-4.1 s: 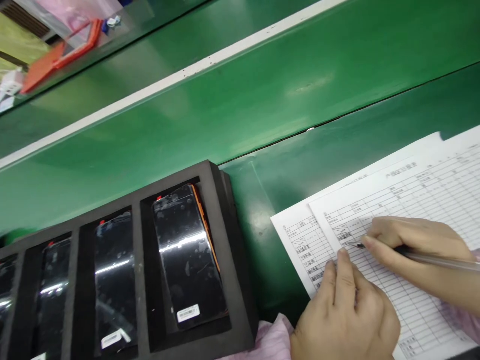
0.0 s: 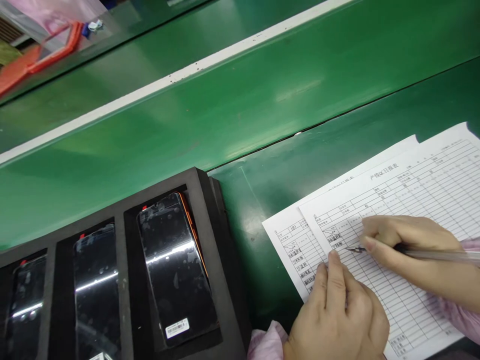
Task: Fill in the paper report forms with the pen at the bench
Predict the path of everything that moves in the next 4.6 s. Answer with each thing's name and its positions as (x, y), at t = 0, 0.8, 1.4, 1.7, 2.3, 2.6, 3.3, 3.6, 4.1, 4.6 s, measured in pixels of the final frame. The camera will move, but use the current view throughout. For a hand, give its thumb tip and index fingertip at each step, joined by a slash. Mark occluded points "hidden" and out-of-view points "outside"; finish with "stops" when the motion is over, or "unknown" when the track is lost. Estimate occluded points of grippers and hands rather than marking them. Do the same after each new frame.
clear pen with black grip: (427, 254) (424, 214) (422, 215) (422, 215) (422, 214) (425, 212) (400, 258) (442, 246) (440, 219) (432, 223)
left hand: (369, 306)/(357, 285) (359, 299)/(357, 286) (357, 297)/(355, 284) (355, 297)/(354, 283) (354, 296)/(356, 285) (356, 295)/(354, 282) (373, 316)/(354, 287) (382, 318)/(355, 286) (363, 304)/(355, 282) (366, 309)/(356, 283)
right hand: (355, 234)/(399, 257) (346, 202)/(374, 222) (345, 201)/(372, 222) (348, 201)/(376, 224) (346, 199)/(376, 220) (346, 198)/(375, 219) (356, 257)/(356, 240) (372, 228)/(378, 229) (355, 202)/(380, 222) (354, 203)/(381, 224)

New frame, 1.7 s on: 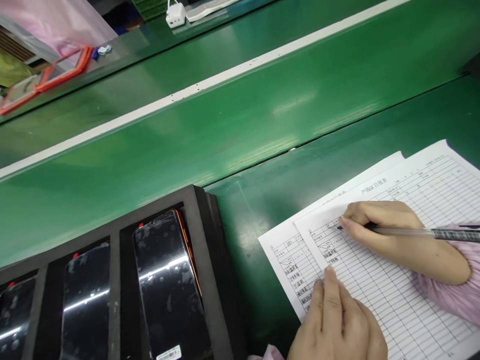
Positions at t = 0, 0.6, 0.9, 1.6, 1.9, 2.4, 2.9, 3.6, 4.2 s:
clear pen with black grip: (409, 232) (409, 232) (411, 230) (392, 276) (428, 265) (425, 237) (418, 240) (421, 292) (417, 298)
left hand: (352, 317)/(352, 301) (351, 316)/(353, 303) (353, 315)/(352, 300) (370, 338)/(352, 306) (380, 340)/(352, 304) (361, 325)/(352, 300) (363, 331)/(353, 301) (378, 343)/(353, 305) (376, 351)/(353, 296)
right hand: (340, 217)/(368, 240) (338, 215)/(368, 236) (337, 214)/(366, 236) (349, 275)/(350, 256) (362, 246)/(370, 246) (347, 219)/(371, 238) (345, 220)/(372, 240) (365, 274)/(396, 299) (358, 278)/(361, 282)

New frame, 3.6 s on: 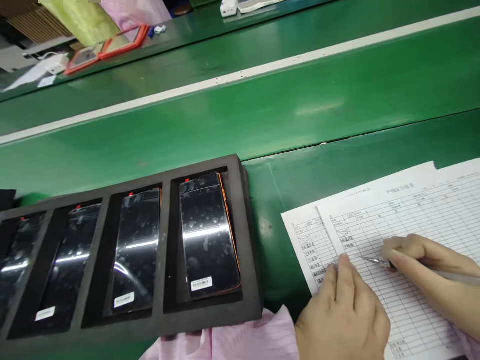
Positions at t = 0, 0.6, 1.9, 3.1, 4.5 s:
clear pen with black grip: (435, 272) (432, 272) (426, 269) (425, 270) (431, 268)
left hand: (384, 313)/(362, 285) (382, 318)/(362, 278) (384, 312)/(371, 290) (382, 317)/(369, 292) (381, 320)/(366, 296)
right hand: (383, 254)/(408, 278) (377, 253)/(377, 260) (371, 242)/(398, 271) (371, 242)/(396, 268) (374, 240)/(404, 267)

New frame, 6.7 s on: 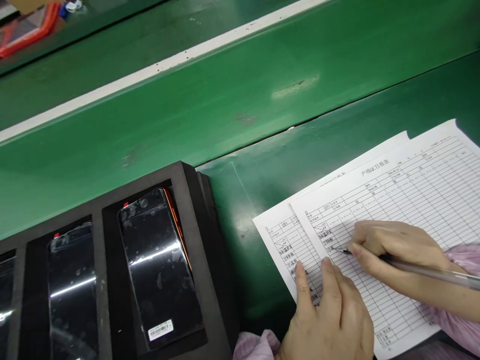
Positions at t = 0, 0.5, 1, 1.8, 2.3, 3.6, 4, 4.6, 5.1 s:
clear pen with black grip: (413, 268) (414, 264) (416, 265) (416, 265) (417, 264) (395, 264) (410, 292) (410, 289) (419, 281)
left hand: (362, 316)/(353, 292) (361, 315)/(351, 290) (363, 312)/(351, 289) (360, 314)/(348, 291) (362, 313)/(351, 290) (356, 319)/(342, 278) (367, 325)/(351, 283) stops
right hand: (353, 239)/(389, 267) (348, 235)/(382, 260) (354, 235)/(390, 264) (354, 236)/(386, 264) (356, 234)/(394, 264) (370, 268)/(357, 249) (361, 285)/(374, 281) (361, 282)/(363, 283) (342, 266)/(358, 284)

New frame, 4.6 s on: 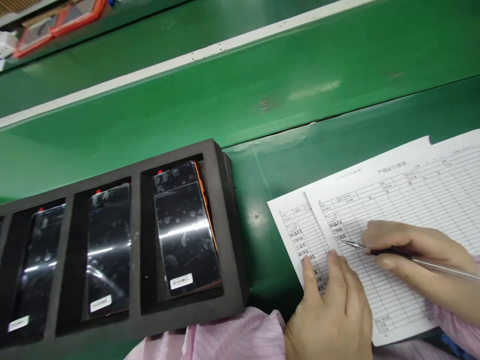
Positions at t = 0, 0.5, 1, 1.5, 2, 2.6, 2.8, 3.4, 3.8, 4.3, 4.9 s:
clear pen with black grip: (419, 262) (426, 270) (422, 267) (423, 266) (425, 267) (424, 268) (425, 268) (423, 267) (424, 262) stops
left hand: (370, 302)/(355, 270) (369, 308)/(355, 272) (368, 308)/(352, 272) (372, 306)/(353, 274) (364, 309)/(353, 273) (370, 312)/(353, 275) (365, 312)/(355, 276) (375, 311)/(355, 280) stops
right hand: (372, 254)/(373, 259) (351, 252)/(364, 270) (350, 249)/(353, 266) (357, 243)/(385, 267) (350, 246)/(358, 267) (353, 243)/(355, 265) (350, 244)/(354, 265) (354, 240)/(383, 267) (364, 231)/(392, 260) (369, 229)/(393, 260) (369, 232)/(401, 263)

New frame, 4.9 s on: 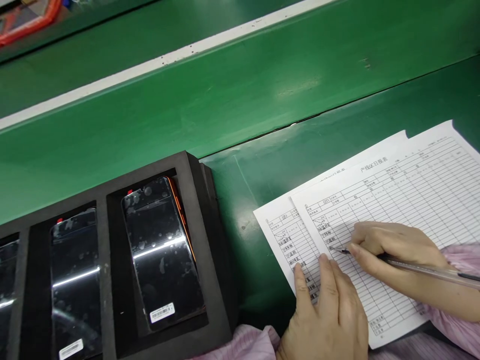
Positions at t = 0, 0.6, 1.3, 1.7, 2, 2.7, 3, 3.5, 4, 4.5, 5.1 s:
clear pen with black grip: (411, 266) (413, 264) (415, 263) (417, 264) (418, 263) (420, 264) (420, 262) (420, 263) (419, 265) (420, 265) (424, 264)
right hand: (354, 237)/(387, 269) (356, 235)/(388, 264) (358, 234)/(390, 263) (357, 236)/(390, 263) (355, 235)/(385, 263) (359, 235)/(393, 263) (356, 233)/(384, 261) (348, 239)/(382, 266) (340, 246)/(363, 269) (340, 247)/(366, 268) (357, 231)/(394, 261)

